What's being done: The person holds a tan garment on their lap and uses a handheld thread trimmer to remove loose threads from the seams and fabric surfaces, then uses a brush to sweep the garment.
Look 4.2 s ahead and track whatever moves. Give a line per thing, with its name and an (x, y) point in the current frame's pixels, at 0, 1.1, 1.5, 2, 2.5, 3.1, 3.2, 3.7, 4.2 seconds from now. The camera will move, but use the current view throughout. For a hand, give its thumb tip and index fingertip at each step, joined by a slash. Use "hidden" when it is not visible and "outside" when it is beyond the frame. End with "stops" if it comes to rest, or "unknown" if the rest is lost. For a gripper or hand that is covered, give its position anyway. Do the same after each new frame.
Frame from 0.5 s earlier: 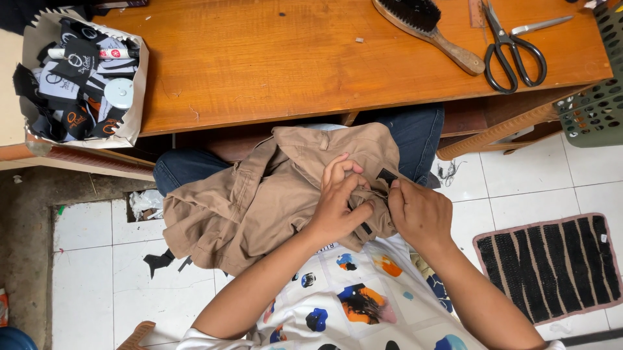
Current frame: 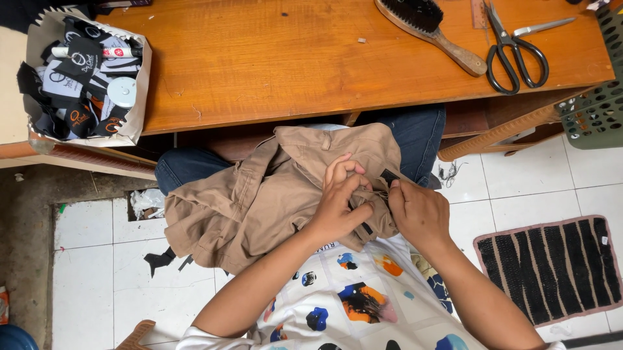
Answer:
tan garment: (278, 194) (279, 195) (279, 196) (279, 195) (278, 196) (280, 196) (280, 197) (281, 205) (265, 215)
black thread trimmer: (384, 193) (382, 195) (381, 196) (381, 197) (379, 197) (396, 199) (406, 201) (388, 238) (371, 255)
left hand: (372, 207)/(368, 192) (369, 209)/(371, 195) (368, 210)/(370, 196) (368, 211)/(370, 196) (367, 212)/(369, 196) (367, 211)/(371, 198) (370, 209)/(371, 197) (354, 203)/(347, 206) (325, 212)/(320, 212)
right hand: (397, 183)/(402, 209) (396, 185)/(400, 210) (393, 185)/(401, 211) (389, 186)/(400, 210) (387, 186)/(397, 209) (408, 179)/(393, 201) (417, 182)/(389, 201) (373, 236)/(377, 233) (355, 256)/(364, 255)

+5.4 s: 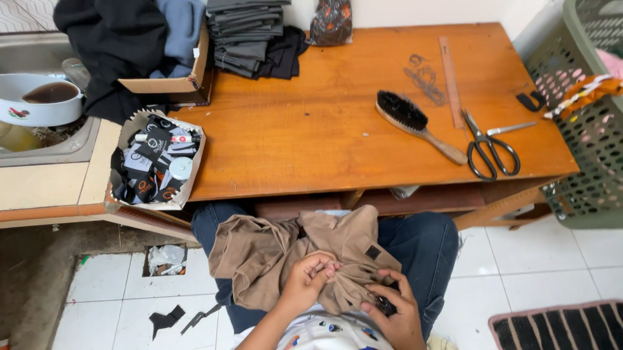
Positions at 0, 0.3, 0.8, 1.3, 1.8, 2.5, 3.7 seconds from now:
tan garment: (292, 255) (292, 246) (301, 214) (327, 122) (308, 175) (314, 179) (309, 178)
black thread trimmer: (385, 305) hidden hidden hidden (380, 237) (378, 298) (404, 324)
wooden brush with black bristles: (417, 127) (417, 127) (417, 127) (417, 127) (417, 127) (417, 127) (372, 318)
left hand: (333, 268)/(334, 272) (329, 272)/(332, 277) (227, 105)/(234, 113) unknown
right hand: (366, 300)/(368, 288) (399, 235)/(381, 231) (335, 231)/(331, 229) (306, 43)/(315, 41) (357, 245)/(383, 234) (353, 274)/(378, 293) (414, 330)/(408, 329)

